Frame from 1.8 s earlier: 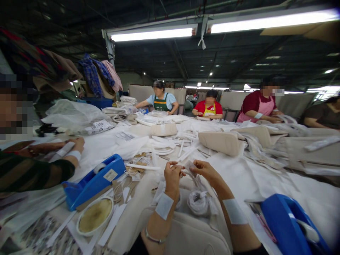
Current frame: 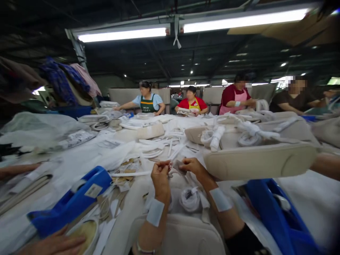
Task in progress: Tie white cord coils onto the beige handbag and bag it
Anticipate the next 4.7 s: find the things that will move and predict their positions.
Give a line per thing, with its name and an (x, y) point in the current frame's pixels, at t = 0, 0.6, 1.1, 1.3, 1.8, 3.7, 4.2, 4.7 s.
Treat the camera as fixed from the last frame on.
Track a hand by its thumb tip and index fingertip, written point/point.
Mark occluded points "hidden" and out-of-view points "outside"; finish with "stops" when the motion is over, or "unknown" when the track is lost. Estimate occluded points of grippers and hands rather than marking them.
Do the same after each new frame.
beige handbag with white-wrapped handles: (260, 154) (260, 154) (260, 154) (260, 154) (260, 154) (213, 168) stops
left hand: (169, 166)/(167, 164) (167, 165)/(166, 164) (173, 166)/(171, 161) (171, 170)/(170, 161) (171, 170)/(169, 161) (187, 173)/(188, 161) (187, 177)/(187, 162) (183, 179)/(184, 166)
right hand: (182, 168)/(180, 171) (180, 171)/(178, 174) (176, 174)/(174, 175) (177, 172)/(174, 172) (174, 172)/(172, 170) unknown

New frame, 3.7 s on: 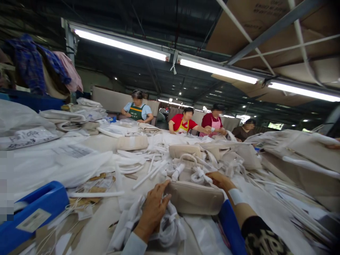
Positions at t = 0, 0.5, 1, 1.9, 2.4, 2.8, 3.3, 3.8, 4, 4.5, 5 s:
beige handbag with white-wrapped handles: (194, 193) (195, 192) (194, 195) (178, 167) (149, 169) stops
left hand: (168, 196)/(170, 182) (167, 201)/(169, 183) (163, 203)/(166, 187) (151, 192)/(144, 180) (151, 195)/(146, 181) (150, 194)/(149, 181) (153, 191)/(152, 183) (157, 251)/(163, 209) (162, 213)/(166, 202) (158, 206)/(160, 208) (159, 222)/(159, 220)

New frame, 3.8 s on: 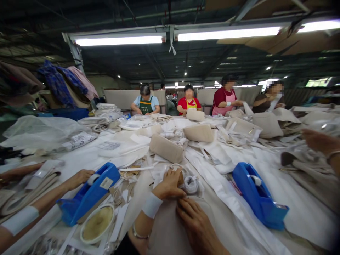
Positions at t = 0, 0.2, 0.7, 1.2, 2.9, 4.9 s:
beige handbag with white-wrapped coiled straps: (173, 227) (173, 227) (173, 227) (173, 227) (177, 244) (186, 238)
left hand: (182, 193)/(182, 172) (182, 174)/(184, 168) (178, 170)/(180, 171) (181, 181)/(181, 180) (152, 223)/(149, 207) (182, 214)/(187, 212)
right hand: (186, 218)/(174, 209) (186, 218)/(174, 208) (186, 219)/(175, 210) (182, 218)/(176, 200) (200, 215)/(209, 189) (199, 213)/(205, 191)

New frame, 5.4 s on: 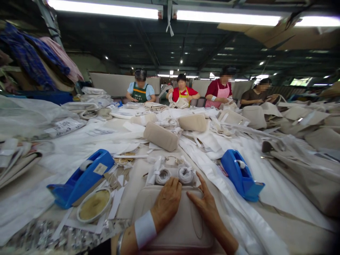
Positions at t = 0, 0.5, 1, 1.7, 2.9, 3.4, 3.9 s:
translucent white wrapping strip: hidden hidden hidden hidden (205, 166) (225, 183) (209, 172)
left hand: (176, 192)/(182, 189) (176, 160)/(177, 158) (173, 160)/(176, 159) (173, 160)/(176, 159) (180, 156)/(182, 145) (192, 166)/(190, 166) (191, 166)/(190, 168)
right hand: (192, 192)/(198, 174) (192, 191)/(198, 173) (201, 179)/(201, 169) (198, 155)/(201, 155) (199, 149)/(196, 150) unknown

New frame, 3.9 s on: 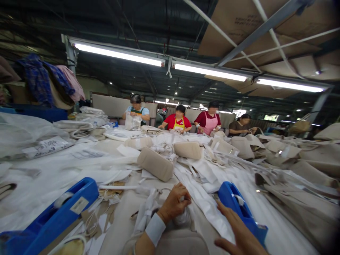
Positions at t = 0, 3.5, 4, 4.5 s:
translucent white wrapping strip: (210, 211) (164, 188) (167, 187) (164, 178)
left hand: (189, 203)/(189, 204) (159, 184)/(159, 182) (160, 181)/(161, 181) (157, 175)/(158, 178)

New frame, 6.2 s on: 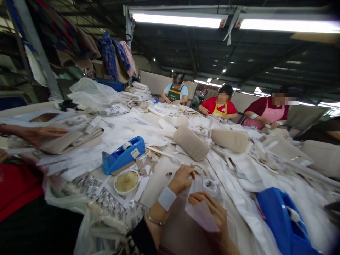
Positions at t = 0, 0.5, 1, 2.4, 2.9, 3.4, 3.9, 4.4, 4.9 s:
translucent white wrapping strip: (199, 209) (193, 206) (187, 204) outside outside outside (193, 231) (196, 228) (195, 229)
left hand: (189, 181)/(194, 181) (195, 184)/(194, 186) (186, 224)/(200, 217) (193, 252)/(204, 222) (193, 252)/(200, 229) outside/(201, 228) (182, 244)/(192, 226) (181, 241)/(194, 224) (182, 248)/(194, 224)

